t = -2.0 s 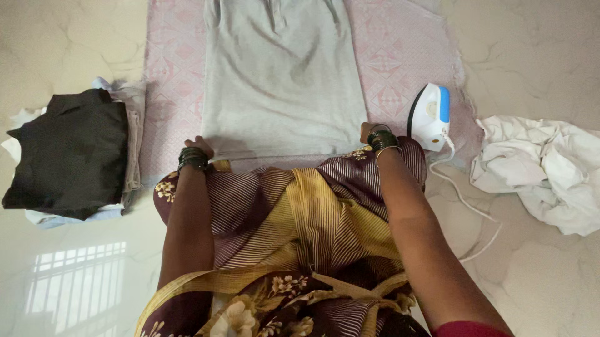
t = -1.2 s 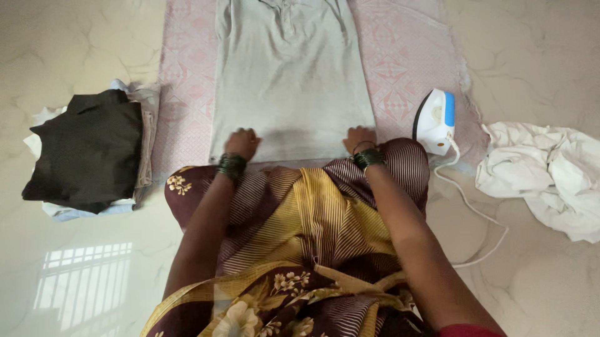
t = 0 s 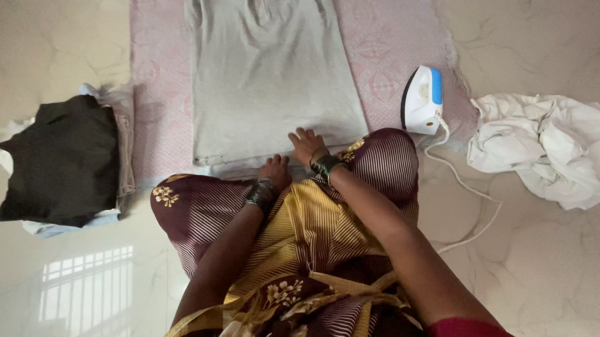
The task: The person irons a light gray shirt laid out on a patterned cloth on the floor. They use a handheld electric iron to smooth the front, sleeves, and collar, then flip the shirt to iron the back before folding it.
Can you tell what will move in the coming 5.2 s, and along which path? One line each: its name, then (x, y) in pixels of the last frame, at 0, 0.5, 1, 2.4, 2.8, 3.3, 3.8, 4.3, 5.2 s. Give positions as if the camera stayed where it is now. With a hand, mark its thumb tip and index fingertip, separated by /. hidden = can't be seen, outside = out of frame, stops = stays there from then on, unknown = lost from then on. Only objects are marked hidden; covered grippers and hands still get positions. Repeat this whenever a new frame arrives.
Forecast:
white and blue electric iron: (423, 100) (420, 95) (386, 87) (349, 99) (315, 120) (299, 103) (265, 116) (240, 136) (208, 137)
left hand: (283, 175)/(285, 160) (280, 162)/(284, 141) (277, 161)/(285, 149) (276, 163)/(289, 144) (278, 164)/(289, 144) (205, 142)/(198, 129) (205, 153)/(191, 146) (200, 152)/(190, 152) (196, 148)/(191, 150)
right hand: (297, 151)/(293, 136) (411, 98)/(437, 82) (399, 101)/(411, 89) (355, 104)/(364, 82) (327, 123)/(320, 101) (309, 102)/(312, 86) (272, 117)/(281, 104) (248, 139)/(249, 123) (215, 139)/(218, 126)

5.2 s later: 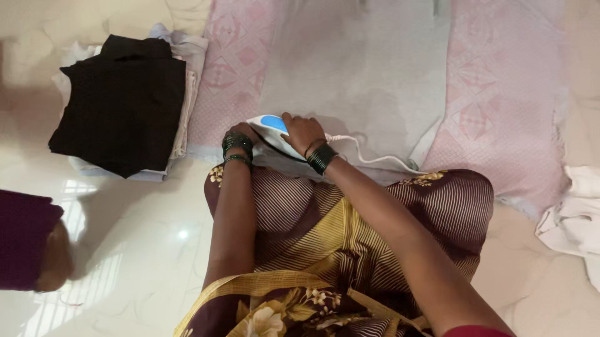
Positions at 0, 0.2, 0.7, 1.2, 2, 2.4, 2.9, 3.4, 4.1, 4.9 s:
light gray polo shirt: (358, 73) (358, 73) (358, 73) (358, 73) (358, 73) (358, 73) (359, 73) (364, 67) (355, 92) (353, 95)
white and blue electric iron: (277, 135) (287, 117) (390, 100) (431, 120) (369, 106) (489, 125) (515, 131) (515, 131) (515, 131) (473, 120)
left hand: (255, 134)/(248, 133) (252, 138)/(247, 138) (251, 138)/(247, 138) (250, 136)/(241, 126) (250, 138)/(244, 127) (250, 140)/(241, 128) (271, 107)/(255, 100) (257, 94)/(252, 88) (252, 153)/(246, 150) (281, 148)/(283, 128)
right hand: (282, 135)/(289, 122) (292, 116)/(297, 103) (395, 94)/(412, 83) (431, 111)/(457, 95) (372, 100)/(375, 71) (493, 117)/(519, 91) (444, 123)/(461, 112) (464, 121)/(474, 108) (446, 154)/(447, 159) (475, 130)/(497, 116)

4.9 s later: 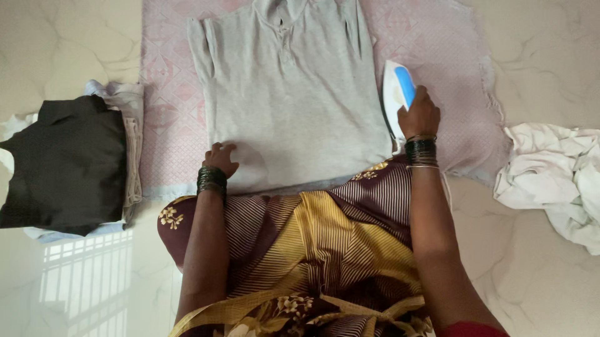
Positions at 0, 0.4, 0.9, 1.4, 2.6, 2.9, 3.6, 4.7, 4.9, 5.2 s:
white and blue electric iron: (398, 99) (339, 120) (361, 72) (365, 97) (322, 67) (315, 98) (283, 88) (257, 93) (255, 100) (248, 128)
left hand: (235, 166)/(234, 146) (233, 166)/(233, 146) (232, 167)/(233, 148) (232, 166)/(231, 148) (230, 166)/(231, 153) (226, 164)/(226, 153) (227, 162)/(224, 152) (218, 159)/(215, 160) stops
right hand: (404, 108)/(418, 91) (353, 124)/(342, 97) (373, 76)/(371, 43) (371, 100)/(377, 67) (333, 65)/(330, 32) (326, 100)/(323, 67) (299, 85)/(283, 57) (272, 87)/(256, 60) (270, 98)/(253, 69) (271, 125)/(240, 106)

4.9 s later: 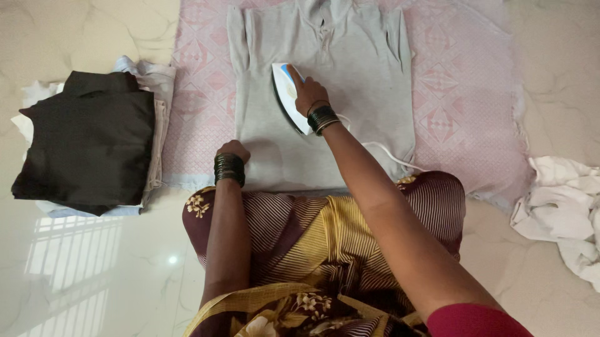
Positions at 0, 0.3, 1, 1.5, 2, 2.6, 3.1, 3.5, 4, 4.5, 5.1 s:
light gray polo shirt: (323, 101) (323, 101) (323, 101) (323, 101) (323, 101) (323, 101) (323, 101) (320, 103) (331, 111) (328, 129) (327, 129)
white and blue electric iron: (292, 96) (286, 124) (263, 113) (267, 150) (324, 129) (405, 111) (465, 111) stops
left hand: (241, 151)/(238, 152) (241, 151)/(238, 152) (242, 151)/(239, 152) (241, 155)/(239, 153) (239, 155)/(236, 155) (234, 156)/(231, 158) (236, 138)/(225, 134) (240, 123)/(231, 128) (232, 145)/(241, 137) (236, 154)/(233, 156) (239, 154)/(235, 155)
right hand: (303, 96)/(291, 64) (303, 123)/(275, 101) (277, 108)/(254, 84) (283, 142)/(252, 126) (337, 126)/(324, 98) (416, 111)/(421, 79) (469, 102)/(481, 76) (410, 125)/(423, 102) (418, 140)/(416, 139) (414, 154)/(416, 146) (418, 159)/(421, 156)

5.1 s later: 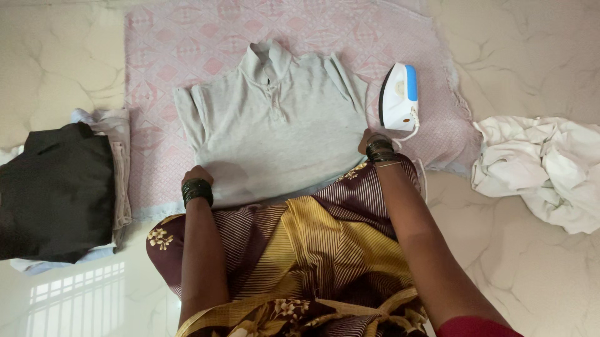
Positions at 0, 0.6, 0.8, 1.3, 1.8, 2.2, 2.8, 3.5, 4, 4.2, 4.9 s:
right hand: (373, 147)/(376, 144) (367, 146)/(372, 147) (370, 153)/(375, 149) (382, 138)/(380, 131) (383, 137)/(380, 130) (367, 149)/(372, 148) (366, 146)/(372, 145) stops

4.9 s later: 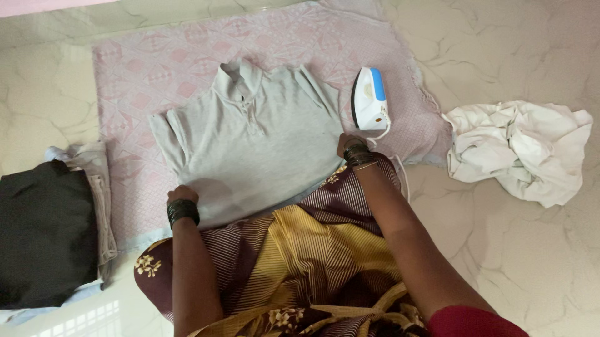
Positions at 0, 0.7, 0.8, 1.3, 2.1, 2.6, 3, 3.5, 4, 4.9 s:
white and blue electric iron: (370, 99) (370, 99) (370, 99) (370, 99) (379, 103) (319, 114) (299, 122) (296, 89) (306, 117) (299, 117)
left hand: (188, 189)/(187, 193) (180, 175)/(168, 169) (178, 173)/(164, 164) (179, 173)/(173, 163) (256, 184)/(257, 168) (288, 209)/(289, 191) (278, 209)/(289, 195) (279, 207)/(291, 197) stops
right hand: (344, 147)/(348, 144) (329, 117)/(331, 112) (329, 103)/(329, 99) (334, 101)/(327, 95) (382, 104)/(398, 97) (327, 117)/(334, 97) (303, 125)/(302, 97) (299, 90)/(300, 62) (308, 121)/(311, 93) (304, 118)/(304, 87)

